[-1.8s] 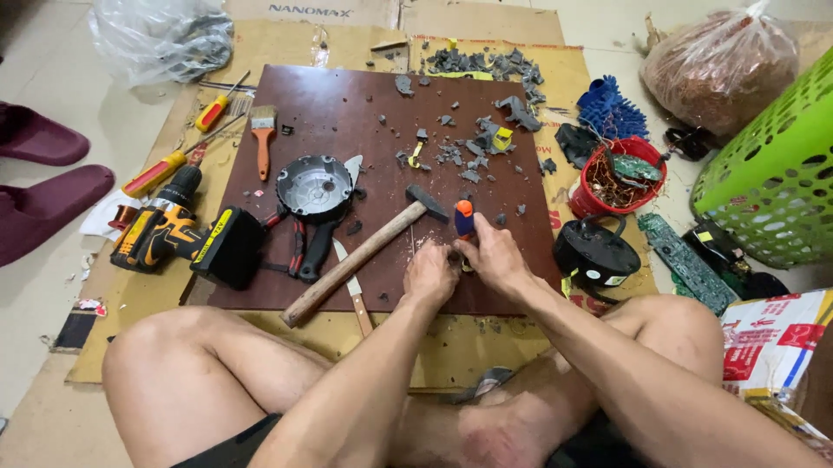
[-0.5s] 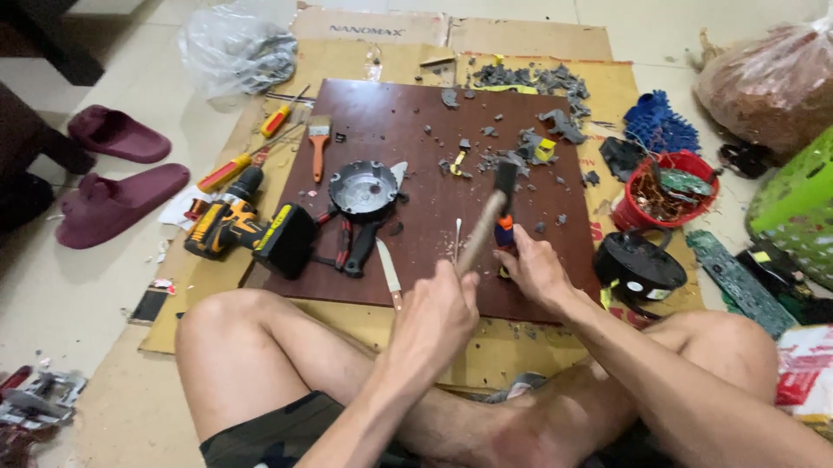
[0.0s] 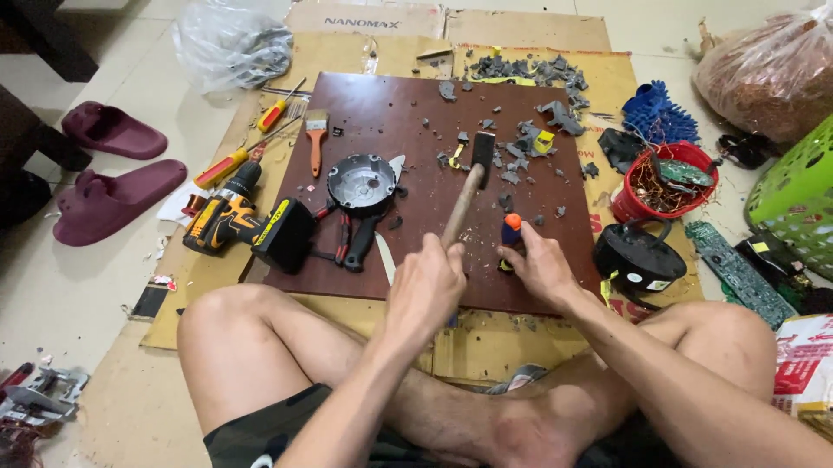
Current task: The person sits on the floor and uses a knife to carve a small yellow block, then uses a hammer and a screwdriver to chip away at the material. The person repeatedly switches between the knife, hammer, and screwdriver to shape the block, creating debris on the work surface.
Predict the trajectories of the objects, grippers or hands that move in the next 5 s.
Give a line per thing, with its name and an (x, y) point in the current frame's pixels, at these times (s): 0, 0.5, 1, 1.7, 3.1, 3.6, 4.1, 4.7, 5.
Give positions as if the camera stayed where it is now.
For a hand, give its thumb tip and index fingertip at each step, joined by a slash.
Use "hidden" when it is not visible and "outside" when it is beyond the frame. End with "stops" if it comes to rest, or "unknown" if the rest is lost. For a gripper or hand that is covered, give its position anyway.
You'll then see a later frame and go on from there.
wooden-handled hammer: (461, 211) (419, 237) (416, 247) stops
blue and orange screwdriver: (510, 234) (583, 226) (559, 234) stops
small yellow and black block: (505, 265) (505, 265) (505, 265) (495, 295) (538, 257) (528, 258) (510, 272) (509, 283) (507, 283)
left hand: (463, 253)/(455, 267) (421, 252)/(409, 244) (449, 267)/(439, 257) (490, 298)/(485, 289) (494, 224)/(477, 217) (536, 274)/(516, 264) (506, 281)/(509, 265) (503, 291)/(508, 282) (508, 290)/(504, 285)
right hand: (500, 253)/(513, 241) (555, 231)/(565, 239) (497, 277)/(515, 244) (491, 310)/(489, 280) (550, 260)/(539, 262) (535, 263)/(531, 268) (520, 270)/(519, 266) (507, 284)/(504, 267) (507, 283)/(499, 270)

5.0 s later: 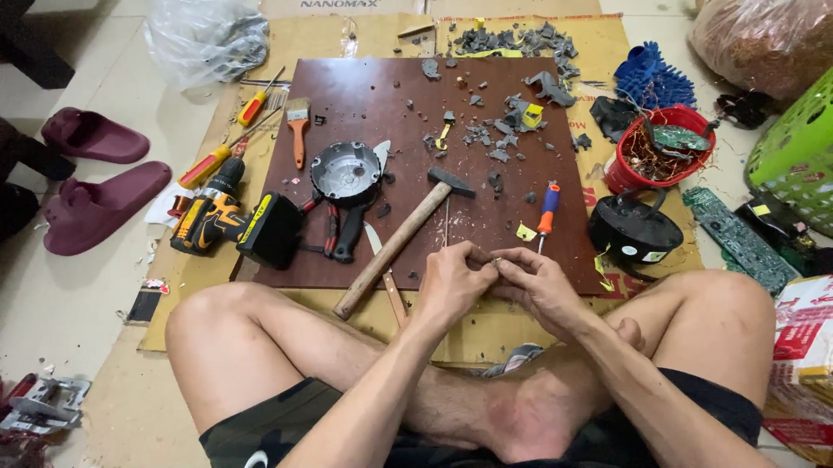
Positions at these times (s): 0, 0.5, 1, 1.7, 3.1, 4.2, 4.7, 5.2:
blue and orange screwdriver: (548, 212) (548, 212) (548, 212) (548, 212) (544, 208) (546, 198) (535, 207) (517, 218)
small yellow and black block: (495, 264) (491, 266) (506, 259) (493, 266) (501, 239) (493, 232) (492, 244) (493, 245)
left hand: (495, 272)/(492, 266) (493, 271)/(487, 272) (508, 276)/(495, 259) (501, 271)/(494, 265) (439, 250)/(439, 245) (495, 245)/(490, 230) (490, 256)/(487, 240) (488, 255)/(496, 241)
right hand: (495, 264)/(488, 251) (492, 267)/(486, 258) (509, 254)/(502, 248) (497, 257)/(492, 251) (539, 210)/(565, 204) (525, 212)/(532, 206) (515, 220)/(521, 212) (507, 239)/(515, 229)

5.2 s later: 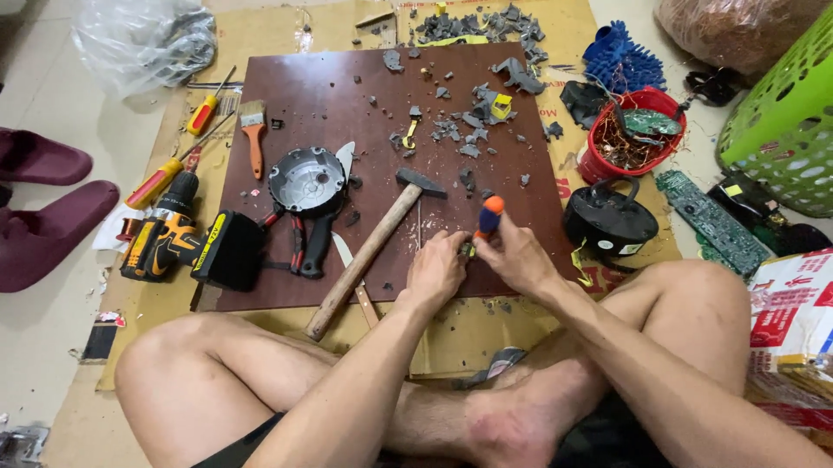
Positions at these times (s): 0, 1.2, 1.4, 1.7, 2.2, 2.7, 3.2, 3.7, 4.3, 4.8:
blue and orange screwdriver: (487, 224) (458, 268) (395, 247) (391, 250) (380, 275) stops
small yellow and black block: (466, 250) (461, 245) (462, 249) (464, 247) (502, 248) (505, 260) (504, 265) (500, 271) (511, 264) (507, 264)
long thin screwdriver with purple handle: (419, 234) (419, 234) (419, 234) (419, 234) (435, 301) (434, 321) (440, 322) (445, 319) (459, 311) (456, 306)
left hand: (462, 261)/(469, 245) (468, 288)/(458, 271) (410, 262)/(398, 251) (427, 287)/(399, 270) (424, 313)/(436, 312) (416, 341)/(433, 316) (419, 343)/(439, 316) (426, 334)/(441, 312) (446, 334)/(461, 312) (436, 329)/(453, 310)
right hand: (479, 246)/(487, 234) (480, 260)/(480, 233) (461, 244)/(472, 237) (459, 250)/(453, 243) (492, 255)/(502, 239) (507, 239)/(487, 251) (503, 252)/(489, 265) (498, 251)/(503, 281) (510, 253)/(503, 270) (504, 254)/(501, 267)

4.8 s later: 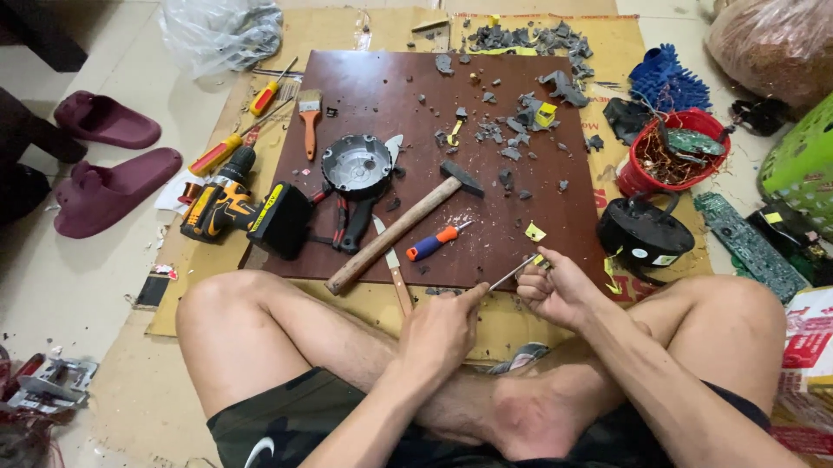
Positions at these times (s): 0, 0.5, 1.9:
small yellow and black block: (540, 260) (536, 272) (524, 252)
long thin screwdriver with purple handle: (495, 285) (480, 283) (481, 246)
left hand: (472, 306)/(489, 292) (467, 304)/(480, 285) (381, 221)/(371, 220)

